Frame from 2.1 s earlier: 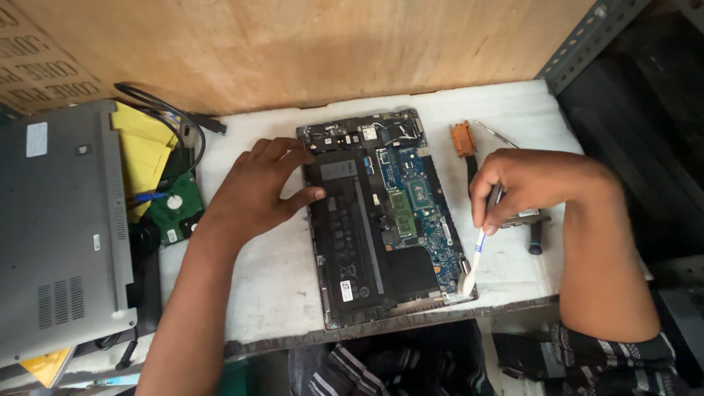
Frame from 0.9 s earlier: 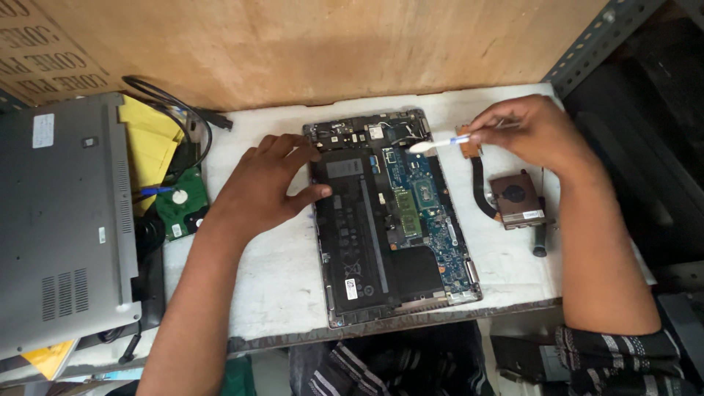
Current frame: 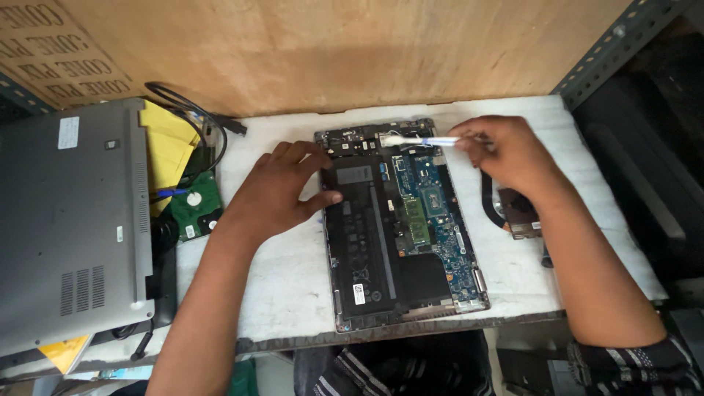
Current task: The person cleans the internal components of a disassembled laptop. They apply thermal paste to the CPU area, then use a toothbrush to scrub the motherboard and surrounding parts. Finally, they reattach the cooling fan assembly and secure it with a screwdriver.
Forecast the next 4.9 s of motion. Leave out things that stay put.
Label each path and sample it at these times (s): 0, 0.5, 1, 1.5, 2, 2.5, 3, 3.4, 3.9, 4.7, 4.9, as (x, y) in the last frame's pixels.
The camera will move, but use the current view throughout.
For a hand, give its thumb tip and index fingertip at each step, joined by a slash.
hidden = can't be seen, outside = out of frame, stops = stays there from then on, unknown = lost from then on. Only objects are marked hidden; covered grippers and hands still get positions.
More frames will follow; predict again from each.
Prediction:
white and blue toothbrush: (431, 141) (423, 158) (431, 160) (441, 180) (474, 137) (479, 127) (459, 132) (467, 129) (444, 131) (443, 120) (426, 132)
left hand: (337, 200)/(327, 165) (336, 201)/(326, 167) (335, 200)/(327, 167) (335, 199)/(327, 165) (335, 200)/(326, 163) (335, 200)/(326, 166) (335, 199)/(326, 164) (335, 198)/(326, 164) (333, 199)/(323, 164) (330, 196)/(320, 152) (327, 194)/(308, 143)
right hand: (460, 147)/(454, 136) (449, 160)/(440, 152) (454, 161)/(445, 150) (464, 174)/(452, 164) (498, 141)/(492, 129) (498, 130)/(496, 120) (489, 129)/(486, 121) (495, 128)/(493, 121) (475, 134)/(467, 125) (468, 132)/(459, 120) (454, 142)/(444, 128)

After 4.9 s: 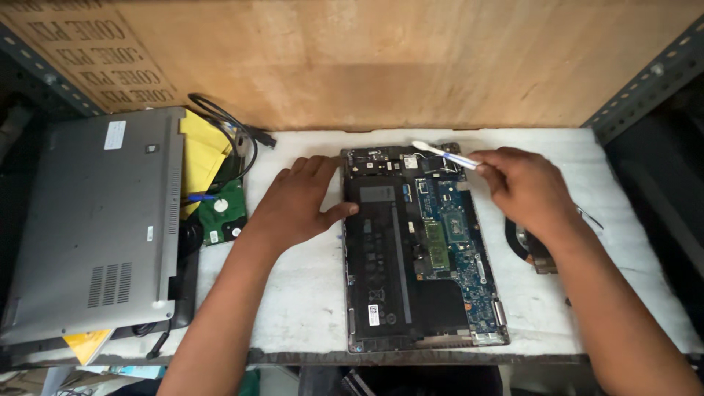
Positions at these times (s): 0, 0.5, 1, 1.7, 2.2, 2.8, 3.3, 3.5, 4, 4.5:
white and blue toothbrush: (454, 158) (444, 159) (427, 164) (483, 156) (484, 154) (501, 154) (500, 150) (498, 151) (487, 160) (495, 145)
right hand: (482, 170)/(473, 156) (477, 178)/(457, 155) (462, 188)/(437, 162) (524, 160)/(510, 149) (528, 158)/(513, 146) (538, 156)/(526, 147) (527, 157)/(523, 146) (527, 158)/(523, 148) (519, 164)/(511, 154) (525, 155)/(520, 146)

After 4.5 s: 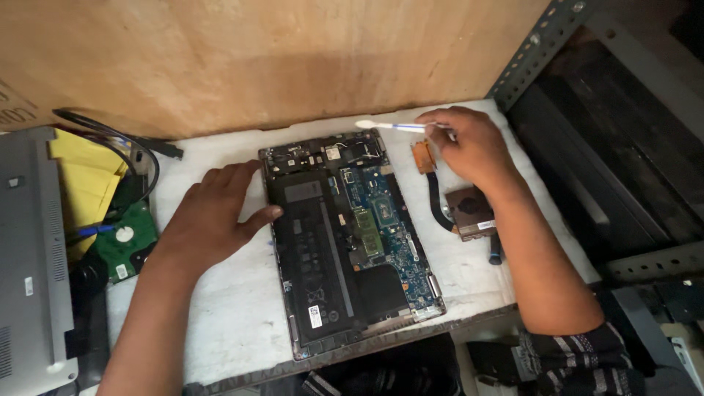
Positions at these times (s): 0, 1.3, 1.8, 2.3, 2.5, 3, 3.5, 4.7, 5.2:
white and blue toothbrush: (403, 126) (436, 136) (428, 137) (440, 135) (430, 133) (437, 126) (397, 138) stops
left hand: (277, 213)/(256, 161) (277, 213)/(256, 163) (273, 211)/(252, 165) (263, 206)/(247, 168) (264, 206)/(250, 163) (269, 209)/(250, 162) (271, 210)/(251, 162) (250, 223)/(245, 169) (244, 223)/(241, 165)
right hand: (429, 133)/(425, 125) (450, 129)/(463, 127) (439, 133)/(450, 127) (451, 129)/(464, 123) (443, 128)/(456, 122) (454, 123)/(462, 123) (399, 158)/(393, 146) (397, 160)/(388, 140) (396, 157)/(392, 139)

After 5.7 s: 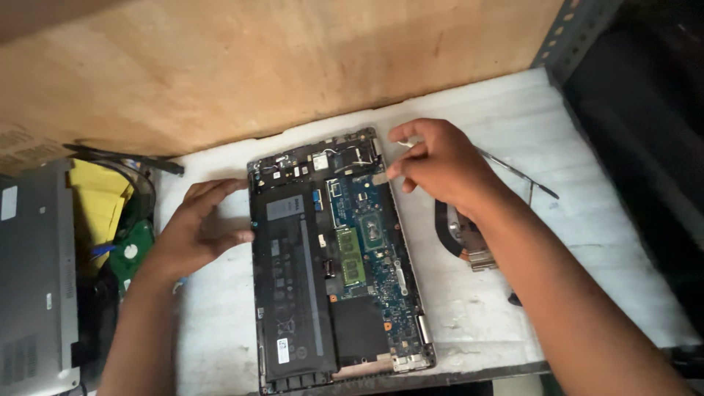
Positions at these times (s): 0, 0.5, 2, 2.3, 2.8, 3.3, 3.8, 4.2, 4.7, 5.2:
opened laptop with exposed motherboard: (333, 257) (333, 257) (334, 256) (337, 252) (318, 244) (320, 246) (326, 246) (334, 249) (341, 252) (342, 252)
right hand: (397, 168)/(391, 140) (405, 168)/(402, 138) (393, 170)/(389, 166) (388, 158)/(390, 179) (376, 156)/(356, 152) (374, 160)/(356, 150) (377, 152)/(369, 156) (388, 159)/(383, 167) (397, 163)/(394, 167) (399, 164)/(395, 169)

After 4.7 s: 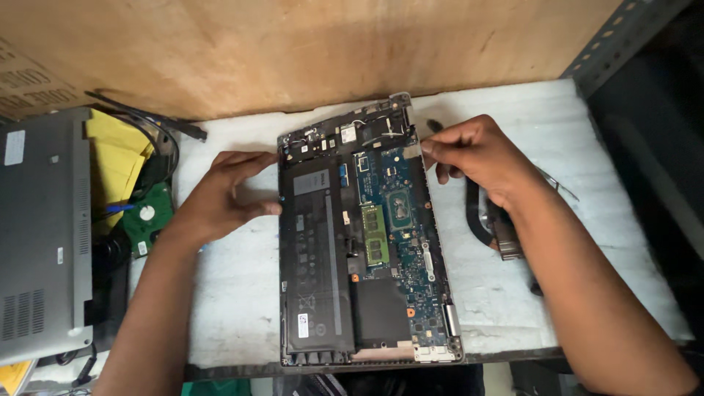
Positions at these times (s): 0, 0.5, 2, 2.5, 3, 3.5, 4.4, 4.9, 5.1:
white and blue toothbrush: (436, 126) (436, 126) (436, 126) (436, 126) (436, 126) (459, 156) (411, 121) (385, 153) (378, 164)
left hand: (279, 215)/(278, 153) (280, 215)/(278, 155) (278, 214)/(272, 154) (278, 212)/(273, 155) (267, 198)/(264, 162) (272, 194)/(271, 157) (274, 197)/(271, 157) stops
right hand: (426, 150)/(421, 153) (427, 151)/(421, 155) (443, 164)/(440, 156) (497, 155)/(513, 139) (479, 144)/(485, 145) (471, 162)/(486, 149) (460, 119)/(452, 106) (428, 143)/(427, 131) (420, 152)/(419, 139)

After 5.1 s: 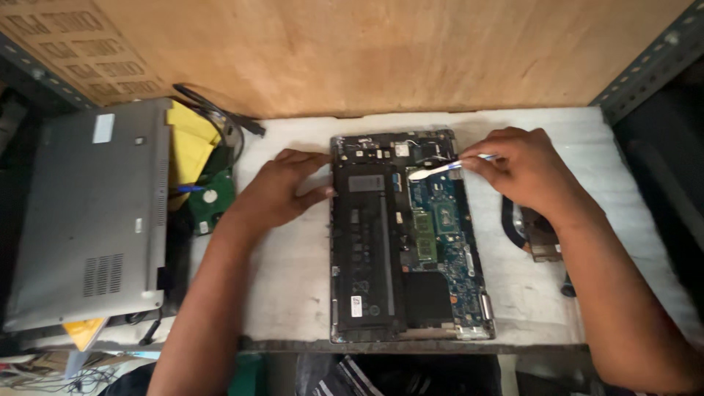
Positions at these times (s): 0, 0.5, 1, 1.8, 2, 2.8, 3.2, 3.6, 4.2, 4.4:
white and blue toothbrush: (453, 165) (496, 120) (487, 122) (504, 115) (498, 118) (492, 118) (484, 122) (465, 133) (506, 107) (504, 108)
left hand: (329, 195)/(332, 157) (337, 189)/(333, 146) (210, 143)/(177, 95) (210, 152)/(182, 104) (223, 154)/(195, 99) (455, 228)/(499, 256) (365, 179)/(401, 162) (271, 142)/(271, 118) (333, 163)/(323, 143) (335, 170)/(324, 155)
right hand: (466, 164)/(466, 152) (508, 123)/(509, 113) (497, 126)/(505, 126) (515, 116)/(520, 117) (511, 118)/(517, 119) (507, 119)/(511, 118) (498, 124)/(507, 121) (481, 137)/(494, 129) (519, 114)/(522, 114) (513, 120)/(518, 120)

